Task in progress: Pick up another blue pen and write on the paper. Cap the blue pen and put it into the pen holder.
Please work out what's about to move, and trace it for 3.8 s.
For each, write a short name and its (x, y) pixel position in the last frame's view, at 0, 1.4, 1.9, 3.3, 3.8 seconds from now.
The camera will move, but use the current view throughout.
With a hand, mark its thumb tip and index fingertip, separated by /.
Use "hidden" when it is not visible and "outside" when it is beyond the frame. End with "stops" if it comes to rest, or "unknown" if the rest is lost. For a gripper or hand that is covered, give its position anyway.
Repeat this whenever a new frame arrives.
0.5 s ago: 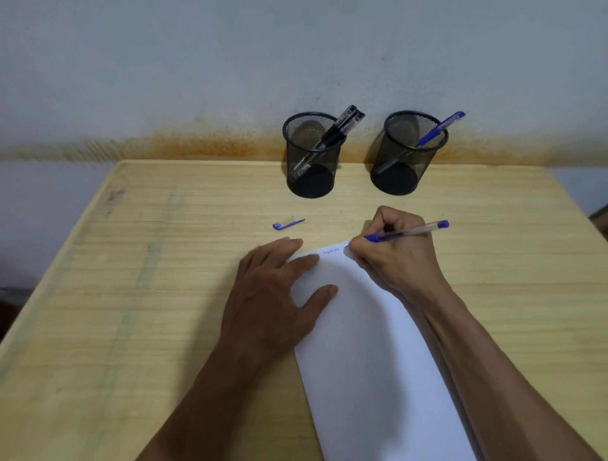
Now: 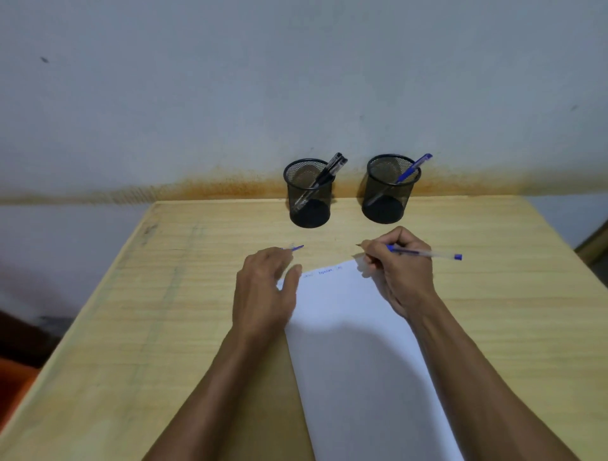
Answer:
blue ballpoint pen: (414, 252) (408, 250) (411, 253) (429, 195) (433, 156)
blue pen cap: (293, 249) (315, 271) (339, 273) (452, 161) (459, 137)
left hand: (295, 270)/(294, 259) (308, 276)/(319, 269) (333, 275)/(346, 269) (365, 227)/(352, 207) (410, 178)/(369, 157)
right hand: (365, 243)/(374, 246) (359, 255)/(366, 260) (361, 256)/(366, 265) (435, 173)/(443, 174) (453, 138)/(450, 152)

